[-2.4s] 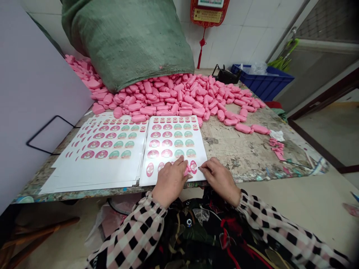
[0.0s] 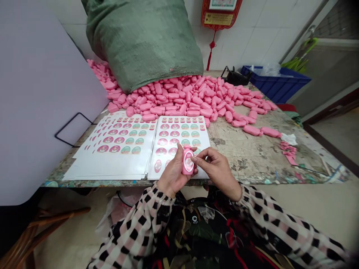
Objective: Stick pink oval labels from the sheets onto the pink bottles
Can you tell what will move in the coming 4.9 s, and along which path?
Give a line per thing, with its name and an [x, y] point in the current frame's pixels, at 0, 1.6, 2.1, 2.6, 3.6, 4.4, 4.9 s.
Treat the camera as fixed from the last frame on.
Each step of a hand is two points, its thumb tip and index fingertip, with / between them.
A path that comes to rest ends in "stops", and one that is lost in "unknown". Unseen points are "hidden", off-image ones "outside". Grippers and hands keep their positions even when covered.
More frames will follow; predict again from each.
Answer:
pink plastic bottle: [271, 132] hidden [242, 128] [230, 135] [178, 175] [181, 169] [180, 170]
pink plastic bottle: [252, 131] [252, 131] [235, 134] [223, 144] stops
right hand: [194, 158]/[198, 161] [262, 121]/[261, 124] [242, 130]/[240, 129] [237, 139]/[233, 135] [200, 161]/[197, 160] [196, 160]/[196, 161] [196, 161]/[196, 162]

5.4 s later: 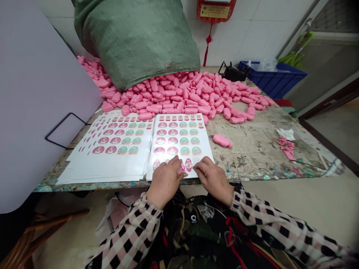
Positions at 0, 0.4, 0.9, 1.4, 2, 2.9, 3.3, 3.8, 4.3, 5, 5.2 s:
pink plastic bottle: [181, 170] [181, 169] [181, 170] [180, 168] [181, 167] [182, 163] [183, 164] [178, 162] [154, 176] hidden hidden
pink oval label: [188, 164] [188, 164] [188, 164] [188, 164] [189, 163] [182, 163] [183, 163] [178, 164] hidden hidden hidden
small thin metal blade: [195, 167] [195, 164] [192, 157] [194, 161] [198, 160] [195, 159] [196, 159] [199, 157] [224, 147] [232, 145] [221, 150]
left hand: [183, 174]/[183, 166] [184, 173]/[184, 163] [184, 174]/[183, 164] [185, 173]/[185, 158] [186, 174]/[187, 156] [171, 144]/[190, 147] [171, 145]/[189, 148] [181, 151]/[182, 152] [160, 164]/[159, 163] unknown
right hand: [196, 170]/[194, 170] [197, 166]/[196, 167] [194, 158]/[193, 158] [195, 161]/[196, 163] [193, 160]/[197, 163] [188, 160]/[193, 162] [188, 160]/[192, 163] [196, 158]/[198, 160] [217, 149]/[220, 149] [224, 145]/[226, 139] [221, 147]/[219, 142]

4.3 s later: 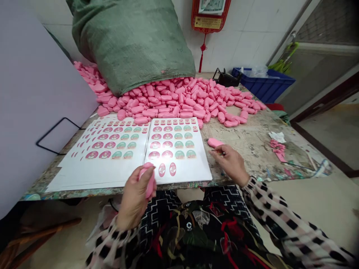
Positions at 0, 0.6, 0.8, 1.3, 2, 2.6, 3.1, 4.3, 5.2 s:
pink plastic bottle: [216, 143] [215, 144] [211, 144] [165, 194] [163, 173] stops
small thin metal blade: [218, 151] [226, 148] [215, 153] [179, 173] [177, 164] [178, 168] [178, 174] [178, 166] hidden
right hand: [211, 152]/[214, 152] [218, 148]/[220, 143] [214, 151]/[213, 146] [181, 177]/[178, 178] [179, 163]/[180, 164] [182, 170]/[180, 170] [181, 177]/[178, 177] [179, 167]/[180, 168] [179, 164]/[182, 166]

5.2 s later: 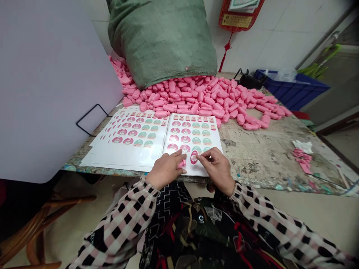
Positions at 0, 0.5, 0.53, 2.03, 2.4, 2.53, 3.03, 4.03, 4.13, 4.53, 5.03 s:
pink plastic bottle: [182, 163] [187, 160] [187, 160] [193, 172] hidden hidden hidden hidden hidden hidden hidden
pink plastic bottle: hidden hidden hidden hidden hidden hidden [228, 121] [172, 167] stops
pink oval label: [194, 157] [193, 159] [193, 159] [194, 170] hidden hidden hidden hidden hidden hidden hidden
small thin metal blade: hidden hidden hidden [203, 156] hidden hidden hidden [185, 155] [185, 156] [185, 158] [185, 162]
left hand: [185, 172]/[187, 156] [179, 142]/[194, 148] [180, 142]/[195, 148] [206, 168]/[203, 160] unknown
right hand: [199, 157]/[201, 160] [200, 156]/[203, 160] [200, 157]/[203, 160] [199, 156]/[198, 151] [224, 124]/[221, 122] [224, 117]/[221, 113] [234, 128]/[232, 122] [186, 156]/[187, 157] [186, 156]/[187, 157] [187, 158]/[187, 159] [187, 162]/[187, 164]

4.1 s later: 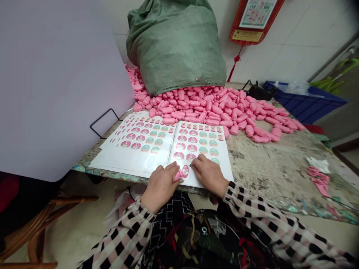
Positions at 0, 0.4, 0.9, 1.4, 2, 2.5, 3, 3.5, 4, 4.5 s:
pink plastic bottle: [178, 176] [178, 175] [177, 176] [177, 176] [177, 176] [177, 175] [177, 174] [175, 173] [181, 170] [187, 172]
left hand: [180, 180]/[181, 169] [180, 180]/[181, 170] [181, 180]/[181, 169] [182, 180]/[182, 170] [182, 180]/[182, 166] [182, 181]/[182, 166] [182, 182]/[182, 164] [182, 182]/[181, 164] [174, 154]/[188, 158] [182, 153]/[194, 158]
right hand: [193, 166]/[193, 166] [193, 168]/[194, 169] [194, 172]/[193, 174] [193, 170]/[193, 172] [193, 172]/[193, 173] [189, 170]/[194, 172] [189, 169]/[193, 172] [194, 168]/[198, 173] [196, 169]/[201, 172] [195, 171]/[200, 175]

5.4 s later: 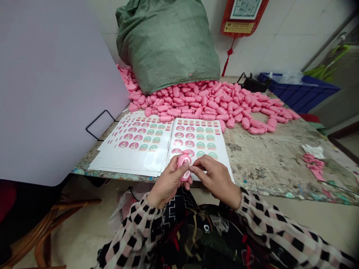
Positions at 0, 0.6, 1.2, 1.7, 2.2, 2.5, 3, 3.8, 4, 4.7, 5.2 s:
pink plastic bottle: [184, 167] [187, 166] [165, 195] hidden hidden hidden hidden hidden hidden hidden hidden
pink plastic bottle: [222, 126] [222, 126] [222, 126] [222, 126] [230, 122] [192, 176] [164, 179] [174, 185] [174, 186] hidden hidden
pink oval label: [185, 167] [187, 167] [164, 197] hidden hidden hidden hidden hidden hidden hidden hidden
small thin metal blade: [196, 167] [197, 155] [187, 170] hidden hidden hidden [180, 160] [180, 160] [180, 161] [180, 166] [179, 168]
left hand: [189, 162]/[190, 158] [184, 158]/[189, 161] [162, 186]/[168, 183] unknown
right hand: [192, 169]/[193, 170] [192, 161]/[195, 152] [185, 169]/[182, 169] [223, 128]/[226, 127] [236, 123]/[240, 120] [210, 171]/[203, 164] [183, 160]/[182, 160] [181, 161]/[182, 162] [182, 162]/[182, 163] [182, 165]/[183, 168] [180, 168]/[180, 170]

